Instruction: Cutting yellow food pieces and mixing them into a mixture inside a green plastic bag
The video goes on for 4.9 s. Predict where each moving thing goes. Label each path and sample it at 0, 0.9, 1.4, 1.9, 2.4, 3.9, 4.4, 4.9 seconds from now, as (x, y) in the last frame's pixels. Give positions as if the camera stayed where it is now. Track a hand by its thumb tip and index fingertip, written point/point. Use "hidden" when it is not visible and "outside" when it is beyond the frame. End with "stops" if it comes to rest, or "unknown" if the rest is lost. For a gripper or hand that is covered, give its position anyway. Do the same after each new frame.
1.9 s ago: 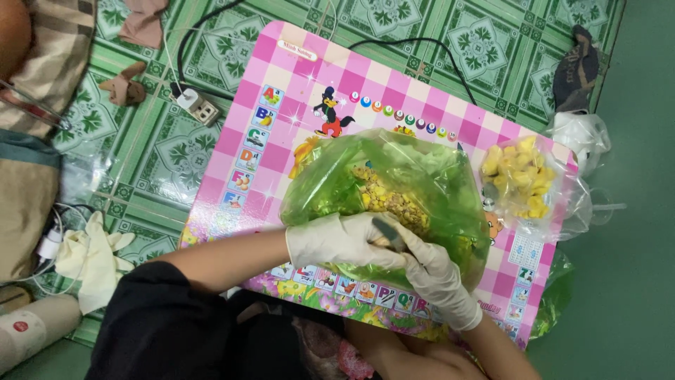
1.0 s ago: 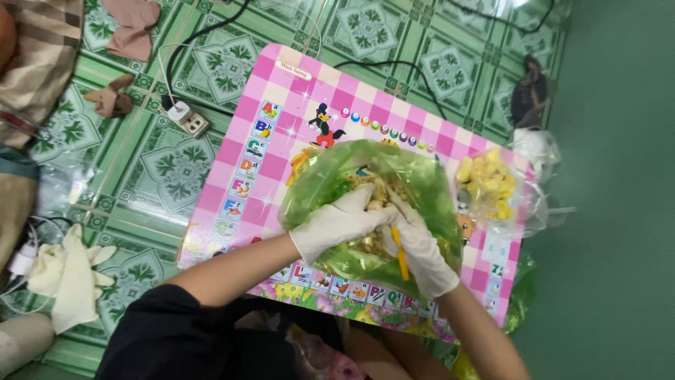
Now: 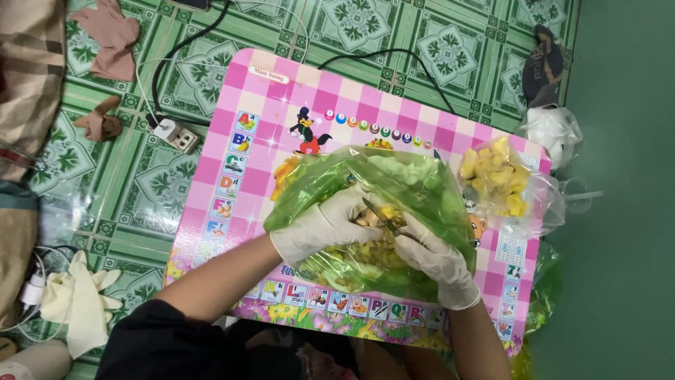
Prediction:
knife with orange handle: (395, 229) (391, 229) (392, 243) (385, 249) (373, 263) (392, 258) (389, 250) (393, 247)
partly peeled ginger piece: (376, 218) (367, 220) (367, 221) (369, 234) (364, 248) (371, 243) (371, 233) (374, 226)
left hand: (377, 242)/(379, 219) (371, 234)/(370, 227) (369, 247)/(371, 220) (373, 247)/(372, 227) (365, 247)/(363, 246) (372, 263)/(379, 234) (373, 259)/(385, 226) (370, 251)/(381, 219)
right hand: (404, 245)/(406, 217) (396, 249)/(395, 222) (392, 252)/(387, 223) (379, 259)/(377, 225) (372, 271)/(366, 239) (378, 268)/(375, 237) (384, 257)/(385, 212) (389, 254)/(393, 206)

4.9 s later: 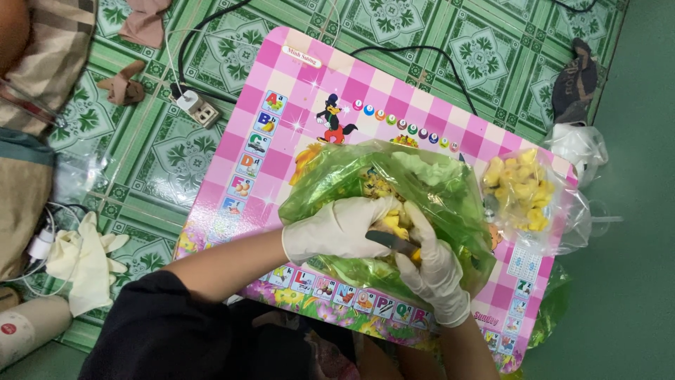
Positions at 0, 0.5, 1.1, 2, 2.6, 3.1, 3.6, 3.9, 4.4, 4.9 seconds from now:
knife with orange handle: (407, 249) (408, 249) (408, 248) (409, 247) (407, 247) (400, 252) (397, 249) stops
left hand: (385, 250)/(400, 219) (388, 247)/(390, 224) (386, 249)/(393, 223) (387, 250)/(394, 222) (386, 255)/(395, 228) (379, 258)/(406, 249) (395, 233)/(416, 227) (395, 232)/(414, 226) (389, 234)/(412, 225) (382, 255)/(409, 247)
right hand: (402, 256)/(414, 208) (397, 251)/(411, 225) (395, 250)/(406, 220) (403, 250)/(408, 216) (400, 252)/(407, 213) (391, 259)/(392, 222) (388, 256)/(388, 222) (387, 257)/(388, 223) (385, 257)/(385, 222) (387, 253)/(390, 219)

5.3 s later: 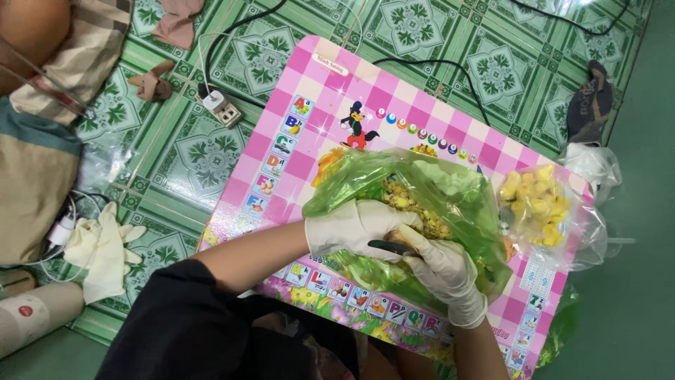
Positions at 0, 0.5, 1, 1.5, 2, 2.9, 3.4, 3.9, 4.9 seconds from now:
knife with orange handle: (409, 251) (419, 245) (413, 262) (427, 235) (426, 231) (443, 233) (429, 229) (433, 232) (449, 240)
partly peeled ginger piece: (397, 236) (400, 238) (398, 245) (401, 228) (404, 226) (403, 224) (401, 217) (398, 206) (391, 198)
left hand: (393, 250)/(424, 219) (405, 253)/(398, 239) (405, 244)/(414, 245) (395, 248)/(407, 232) (401, 248)/(402, 234) (406, 252)/(421, 217) (410, 237)/(419, 210) (414, 238)/(410, 166) (404, 208)/(415, 171)
right hand: (408, 256)/(403, 229) (411, 251)/(410, 226) (412, 268)/(402, 245) (424, 252)/(428, 227) (425, 246)/(429, 225) (430, 236)/(437, 219) (416, 234)/(430, 210) (418, 237)/(434, 223) (432, 235)/(440, 223)

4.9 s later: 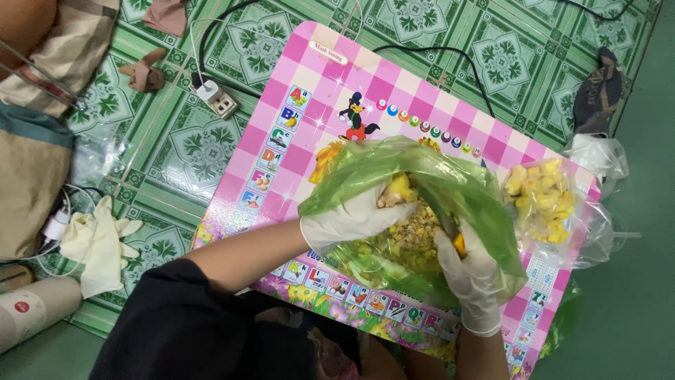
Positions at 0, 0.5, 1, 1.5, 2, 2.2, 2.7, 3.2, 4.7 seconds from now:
knife with orange handle: (455, 234) (465, 226) (435, 243) (428, 253) (442, 240) (443, 242) (422, 251) (424, 237) (422, 238)
partly peeled ginger piece: (397, 192) (409, 228) (407, 220) (408, 228) (408, 223) stops
left hand: (410, 203)/(422, 163) (416, 249)/(422, 226) (408, 241)/(434, 201) (409, 249)/(423, 225) (415, 244)/(435, 218) (408, 245)/(430, 225) (407, 253)/(410, 232) (411, 243)/(404, 235) (405, 235)/(415, 213)
right hand: (437, 230)/(445, 216) (457, 230)/(461, 199) (430, 264)/(434, 213) (425, 264)/(431, 230) (440, 252)/(447, 204) (435, 250)/(447, 208) (418, 258)/(425, 217) (420, 253)/(422, 214) (421, 259)/(424, 216)

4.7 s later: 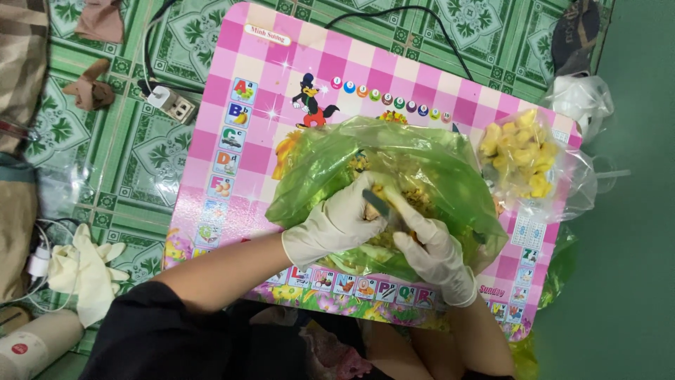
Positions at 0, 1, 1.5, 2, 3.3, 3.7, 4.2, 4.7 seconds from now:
knife with orange handle: (394, 220) (406, 210) (390, 216) (388, 225) (431, 235) (432, 250) (427, 235) (443, 192)
partly peeled ginger piece: (376, 205) (376, 200) (371, 204) (367, 208) (379, 205) (388, 210) (338, 136) (363, 169)
left hand: (377, 219)/(383, 194) (384, 220)/(387, 194) (382, 216)/(381, 191) (380, 208)/(373, 198) (383, 221)/(394, 212) (371, 233)/(389, 228) (353, 154)/(357, 139) (371, 185)/(375, 151)
right hand: (397, 241)/(392, 197) (403, 225)/(397, 187) (388, 235)/(387, 196) (386, 240)/(390, 208) (426, 218)/(421, 203) (417, 228)/(413, 225) (424, 225)/(412, 181) (441, 173)/(431, 190)

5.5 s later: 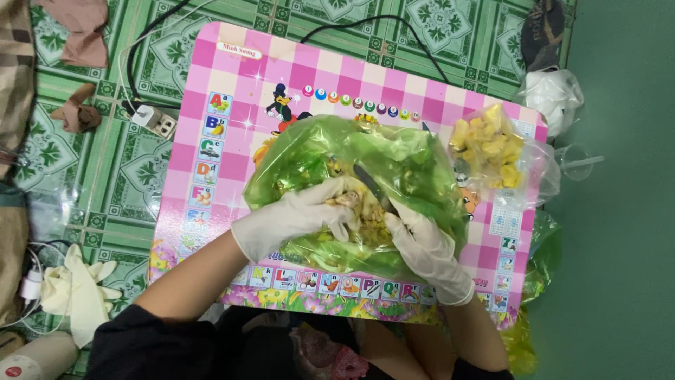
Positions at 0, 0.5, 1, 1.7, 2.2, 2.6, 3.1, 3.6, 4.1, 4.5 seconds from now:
knife with orange handle: (387, 205) (373, 221) (369, 229) (377, 217) (378, 219) (372, 219) (372, 224) (368, 219) (374, 209) (380, 209)
partly peeled ginger piece: (345, 202) (347, 211) (346, 216) (352, 214) (354, 208) (352, 208) (350, 210) (349, 212) (351, 213) (349, 205)
left hand: (348, 219)/(363, 196) (357, 235)/(364, 210) (363, 242)/(359, 231) (362, 236)/(353, 224) (364, 221)/(364, 210) (369, 218)/(363, 203) (368, 219)/(357, 207) (364, 224)/(360, 211) (356, 219)/(357, 210) (354, 218)/(353, 201)
right hand: (391, 222)/(388, 192) (380, 238)/(382, 200) (376, 246)/(371, 210) (374, 229)/(364, 194) (379, 231)/(375, 185) (375, 234)/(369, 189) (371, 239)/(370, 192) (365, 232)/(361, 192) (372, 224)/(367, 187) (385, 219)/(376, 184)

